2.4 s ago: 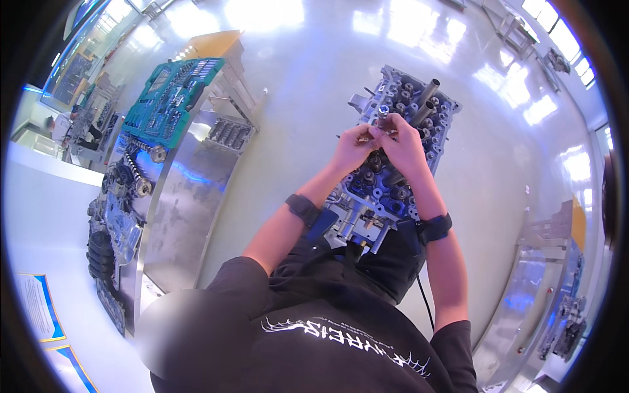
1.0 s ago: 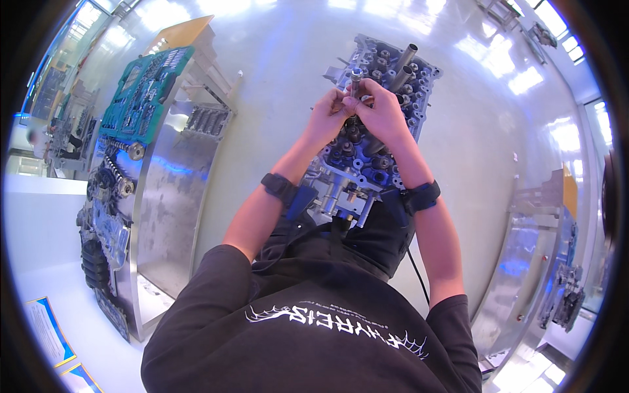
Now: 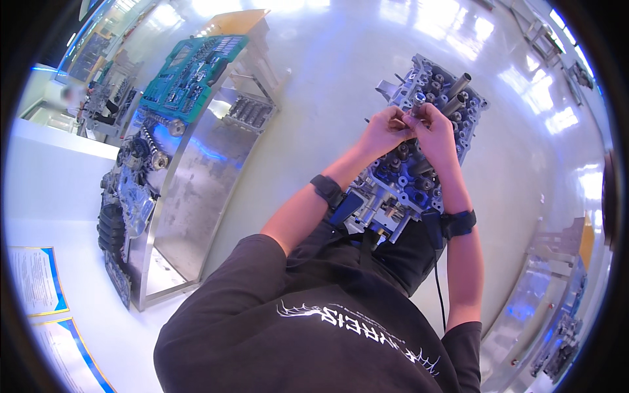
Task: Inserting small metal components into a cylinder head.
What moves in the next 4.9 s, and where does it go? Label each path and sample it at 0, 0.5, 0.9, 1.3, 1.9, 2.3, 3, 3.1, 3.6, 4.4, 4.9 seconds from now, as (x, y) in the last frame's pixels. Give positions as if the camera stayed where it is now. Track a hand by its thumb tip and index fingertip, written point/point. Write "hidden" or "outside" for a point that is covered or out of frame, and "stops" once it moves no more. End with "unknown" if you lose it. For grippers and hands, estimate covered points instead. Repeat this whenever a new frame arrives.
left hand: (413, 126)/(409, 117) (411, 125)/(412, 117) (409, 123)/(411, 117) (411, 127)/(411, 119) (412, 126)/(409, 120) (410, 123)/(411, 103) (414, 127)/(409, 120) (414, 127)/(408, 120) (410, 125)/(408, 119) (414, 127)/(413, 118) (412, 127)/(407, 122)

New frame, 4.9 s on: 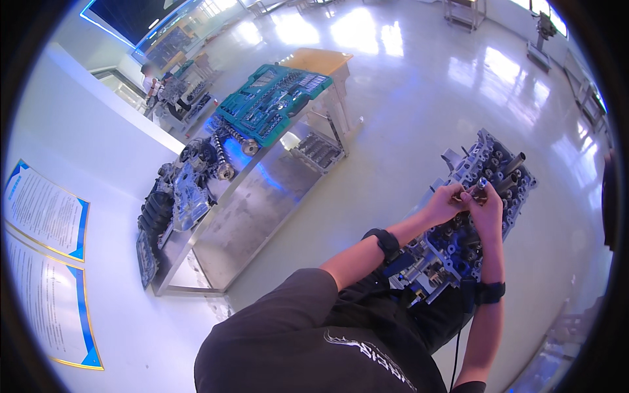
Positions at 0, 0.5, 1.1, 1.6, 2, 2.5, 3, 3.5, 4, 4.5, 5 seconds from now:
left hand: (469, 201)/(466, 195) (469, 197)/(476, 187) (471, 206)/(469, 197) (471, 202)/(467, 195) (466, 197)/(470, 190) (469, 200)/(475, 187) (472, 206)/(468, 194) (469, 201)/(467, 193) (468, 197)/(472, 190) (471, 202)/(472, 192) (469, 198)/(467, 194)

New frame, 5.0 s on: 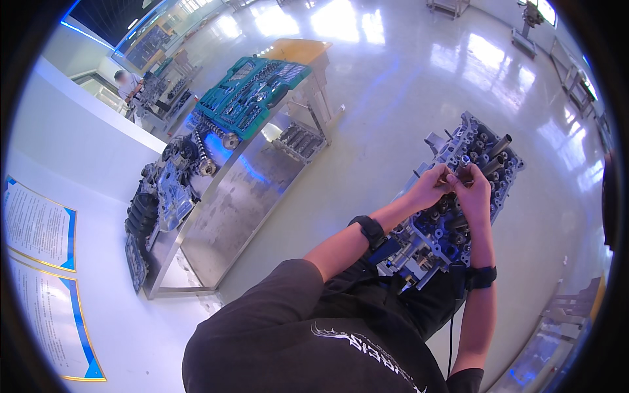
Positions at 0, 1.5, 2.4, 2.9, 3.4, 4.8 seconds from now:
chrome socket extension tool: (461, 172) (469, 183) (447, 183) (444, 188) (433, 187) (435, 207)
left hand: (454, 181)/(452, 177) (453, 184)/(458, 177) (439, 165)/(451, 172) (438, 178)/(446, 176) (429, 206)/(437, 185) (431, 219)/(431, 211)
right hand: (453, 174)/(462, 173) (458, 176)/(461, 172) (443, 190)/(446, 185) (440, 197)/(445, 189) (435, 199)/(440, 194) (433, 217)/(428, 206)

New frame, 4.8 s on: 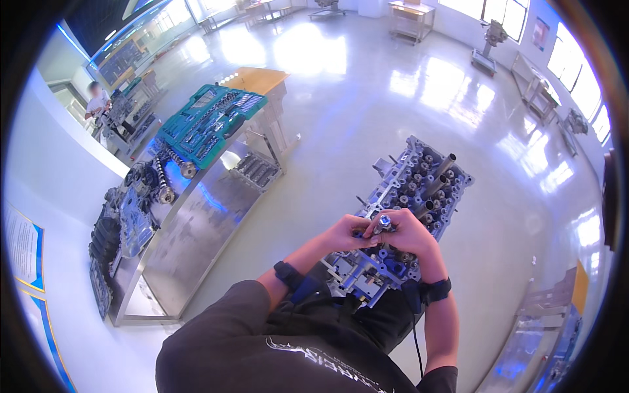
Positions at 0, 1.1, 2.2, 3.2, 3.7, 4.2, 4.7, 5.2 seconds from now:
chrome socket extension tool: (379, 229) (387, 223) (384, 223) (380, 220) (380, 219) stops

